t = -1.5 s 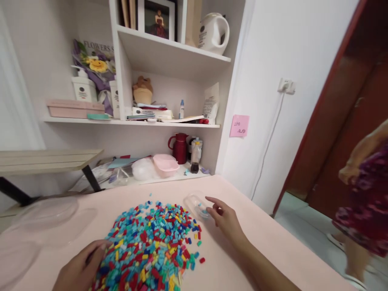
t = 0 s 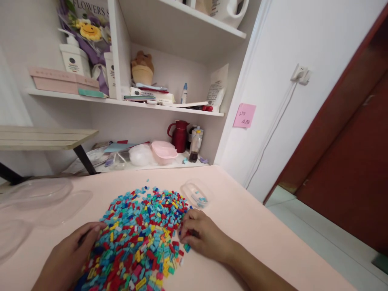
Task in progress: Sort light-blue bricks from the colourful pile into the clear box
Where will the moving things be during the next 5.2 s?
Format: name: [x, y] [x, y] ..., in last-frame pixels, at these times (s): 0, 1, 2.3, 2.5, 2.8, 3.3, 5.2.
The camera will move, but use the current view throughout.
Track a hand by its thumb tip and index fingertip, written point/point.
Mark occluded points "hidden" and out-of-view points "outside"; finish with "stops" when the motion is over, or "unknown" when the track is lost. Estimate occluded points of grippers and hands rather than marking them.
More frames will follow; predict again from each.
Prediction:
right hand: [182, 240]/[181, 243] [187, 236]/[178, 238] [185, 236]/[185, 237] [182, 233]/[185, 236] [190, 226]/[188, 233] [196, 213]/[196, 215] [191, 242]/[184, 248]

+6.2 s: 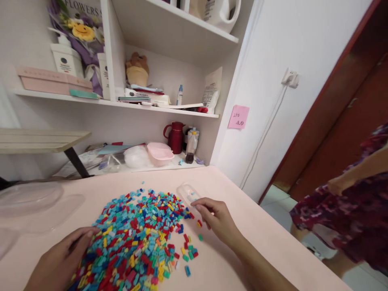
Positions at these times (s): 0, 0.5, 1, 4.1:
right hand: [197, 205]/[192, 210] [188, 278]/[177, 270] [176, 252]/[167, 249] [193, 212]/[188, 218]

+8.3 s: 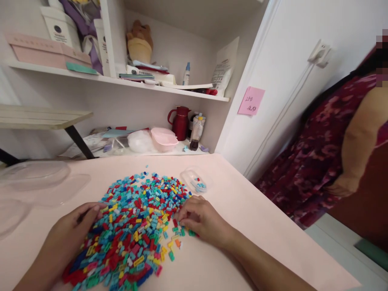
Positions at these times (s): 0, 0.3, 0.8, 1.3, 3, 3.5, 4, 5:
right hand: [180, 223]/[181, 224] [183, 225]/[182, 226] [187, 213]/[186, 217] [183, 235]/[176, 227] [210, 178]/[209, 178] [201, 191]/[196, 195] [183, 236]/[177, 225] [181, 240]/[174, 235]

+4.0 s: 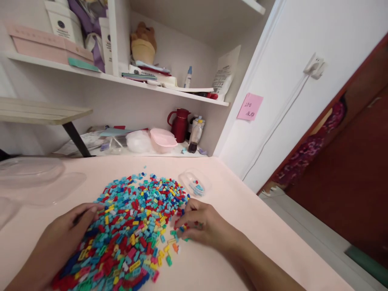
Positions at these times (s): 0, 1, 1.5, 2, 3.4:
light-blue brick: hidden [175, 238] [202, 177] hidden hidden
right hand: [181, 239]/[176, 228] [179, 243]/[172, 238] [205, 184]/[204, 177] [185, 213]/[180, 213] [171, 245]/[166, 245]

